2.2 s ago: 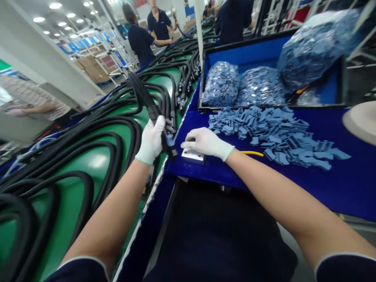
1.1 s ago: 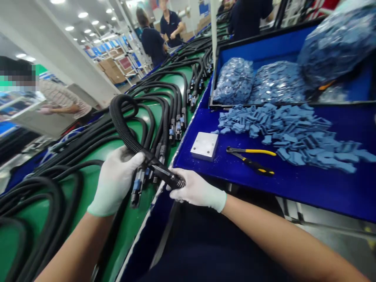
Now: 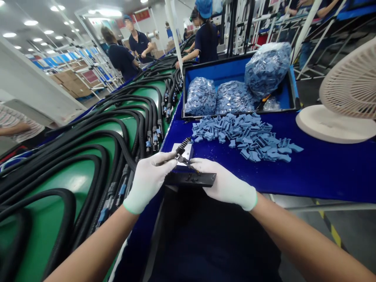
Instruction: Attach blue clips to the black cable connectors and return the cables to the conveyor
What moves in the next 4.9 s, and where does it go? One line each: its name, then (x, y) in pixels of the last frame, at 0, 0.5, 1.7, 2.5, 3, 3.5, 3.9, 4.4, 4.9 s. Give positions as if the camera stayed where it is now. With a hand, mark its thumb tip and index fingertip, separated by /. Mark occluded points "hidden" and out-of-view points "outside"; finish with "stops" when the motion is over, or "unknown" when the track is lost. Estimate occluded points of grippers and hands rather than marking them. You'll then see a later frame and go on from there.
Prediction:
black corrugated hose with connector: (128, 157) (129, 155) (139, 145) (137, 159) (124, 142) (138, 100) (142, 100) (145, 100) (97, 173)
yellow-handled cutting pliers: (193, 167) (194, 166) (222, 165) stops
small blue plastic clip: hidden hidden hidden hidden hidden (196, 136) (183, 140) (168, 145) (88, 221)
left hand: (178, 160)/(178, 154) (180, 159)/(181, 152) (191, 150)/(191, 140) (202, 171)/(197, 138) (155, 149)/(154, 146) (170, 125)/(166, 123) (171, 130)/(169, 127) (171, 131)/(169, 126) (100, 188)/(103, 182)
right hand: (200, 178)/(176, 174) (200, 178)/(195, 180) (199, 188)/(198, 164) (206, 178)/(202, 158) (190, 159)/(189, 157) (201, 143)/(198, 141) (184, 146)/(177, 142) (168, 152)/(176, 152) (174, 156)/(173, 153)

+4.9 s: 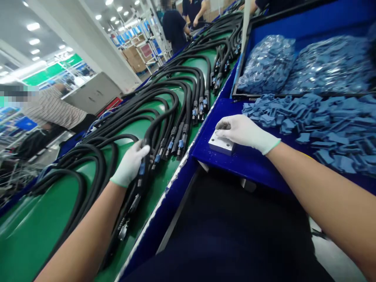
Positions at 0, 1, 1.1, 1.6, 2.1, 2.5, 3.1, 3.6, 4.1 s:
black corrugated hose with connector: (150, 133) (161, 173) (161, 173) hidden hidden hidden hidden hidden hidden
black corrugated hose with connector: hidden (162, 119) (179, 125) (172, 132) (167, 123) (168, 125) (174, 120) (182, 118) (181, 114)
yellow-handled cutting pliers: (305, 158) (305, 158) (305, 158) (282, 145) (247, 145) (240, 149) (244, 153) (244, 150) hidden
small blue plastic clip: (142, 168) (156, 196) (156, 196) hidden hidden hidden hidden hidden hidden
left hand: (151, 146)/(153, 141) (172, 139)/(169, 131) (186, 152)/(188, 137) (218, 156)/(218, 151) (220, 135)/(220, 130) (224, 142)/(224, 136) (232, 134)/(231, 132) (245, 127)/(240, 122) (246, 122)/(243, 118)
right hand: (219, 133)/(218, 130) (196, 182)/(193, 175) (212, 181)/(210, 179) (280, 161)/(288, 161) (250, 165)/(228, 157) (242, 167)/(230, 157) (245, 169)/(244, 166) (249, 159)/(249, 157) (255, 167)/(258, 141)

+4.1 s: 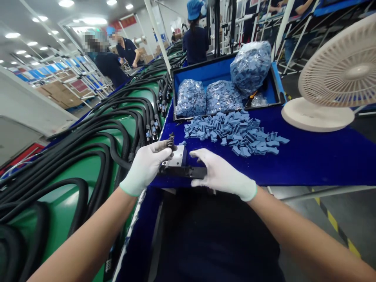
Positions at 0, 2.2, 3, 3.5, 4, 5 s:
black corrugated hose with connector: (116, 158) (125, 109) (132, 108) (83, 211) (98, 213) hidden
black corrugated hose with connector: hidden hidden hidden hidden (21, 237) (111, 187)
small blue plastic clip: hidden (180, 133) (157, 150) (81, 265) (84, 272) hidden
left hand: (174, 148)/(176, 144) (158, 133)/(157, 135) (156, 133)/(155, 136) (86, 236)/(88, 232) (45, 248)/(36, 244) (171, 189)/(171, 180)
right hand: (194, 179)/(190, 158) (180, 136)/(182, 134) (157, 157)/(168, 158) (166, 160)/(166, 160) (158, 176)/(156, 176) (198, 179)/(202, 171)

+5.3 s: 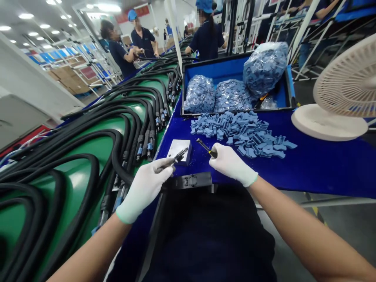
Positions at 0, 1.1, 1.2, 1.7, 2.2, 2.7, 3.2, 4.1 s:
black corrugated hose with connector: (117, 167) (121, 154) (122, 154) (124, 151) (131, 150) (134, 151) (135, 153) (139, 154)
yellow-handled cutting pliers: (210, 152) (188, 162) (189, 162) (187, 159) (206, 159) (221, 159) stops
left hand: (175, 165)/(175, 159) (176, 158)/(176, 152) (176, 158)/(176, 152) (180, 144)/(185, 141) (185, 144)/(182, 139) (192, 160)/(194, 151) (192, 167)/(190, 137) (193, 168)/(199, 164)
right hand: (213, 160)/(212, 158) (200, 176)/(191, 175) (200, 176)/(190, 174) (197, 171)/(190, 168) unknown

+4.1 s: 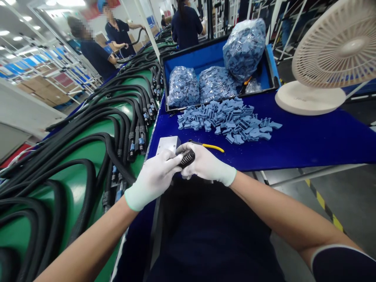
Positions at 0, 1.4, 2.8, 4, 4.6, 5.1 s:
black corrugated hose with connector: (116, 161) (100, 103) (89, 197) (103, 201) hidden hidden
black corrugated hose with connector: hidden hidden hidden (58, 238) (7, 207) (80, 170)
small blue plastic clip: hidden (194, 123) (49, 274) (93, 255) hidden hidden
left hand: (178, 165)/(185, 160) (141, 119)/(139, 119) (77, 224)/(80, 215) (70, 254)/(59, 254) (26, 225)/(44, 218) (141, 188)/(133, 174)
right hand: (186, 175)/(178, 154) (192, 127)/(194, 124) (159, 151)/(160, 151) (162, 152)/(161, 151) (132, 233)/(121, 204) (186, 193)/(179, 190)

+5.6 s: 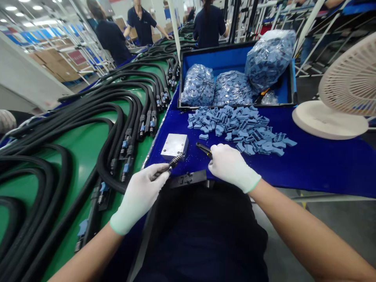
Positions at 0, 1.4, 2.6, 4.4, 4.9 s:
black corrugated hose with connector: (105, 174) (102, 162) (105, 157) (111, 74) (119, 75)
yellow-handled cutting pliers: (209, 153) (180, 157) (189, 157) (214, 160) (214, 160)
left hand: (169, 172)/(169, 167) (163, 155)/(169, 152) (176, 144)/(174, 133) (157, 112)/(154, 109) (159, 113)/(159, 112)
right hand: (212, 160)/(215, 157) (194, 169)/(178, 163) (200, 163)/(193, 162) (204, 139)/(201, 132) (201, 136)/(197, 132)

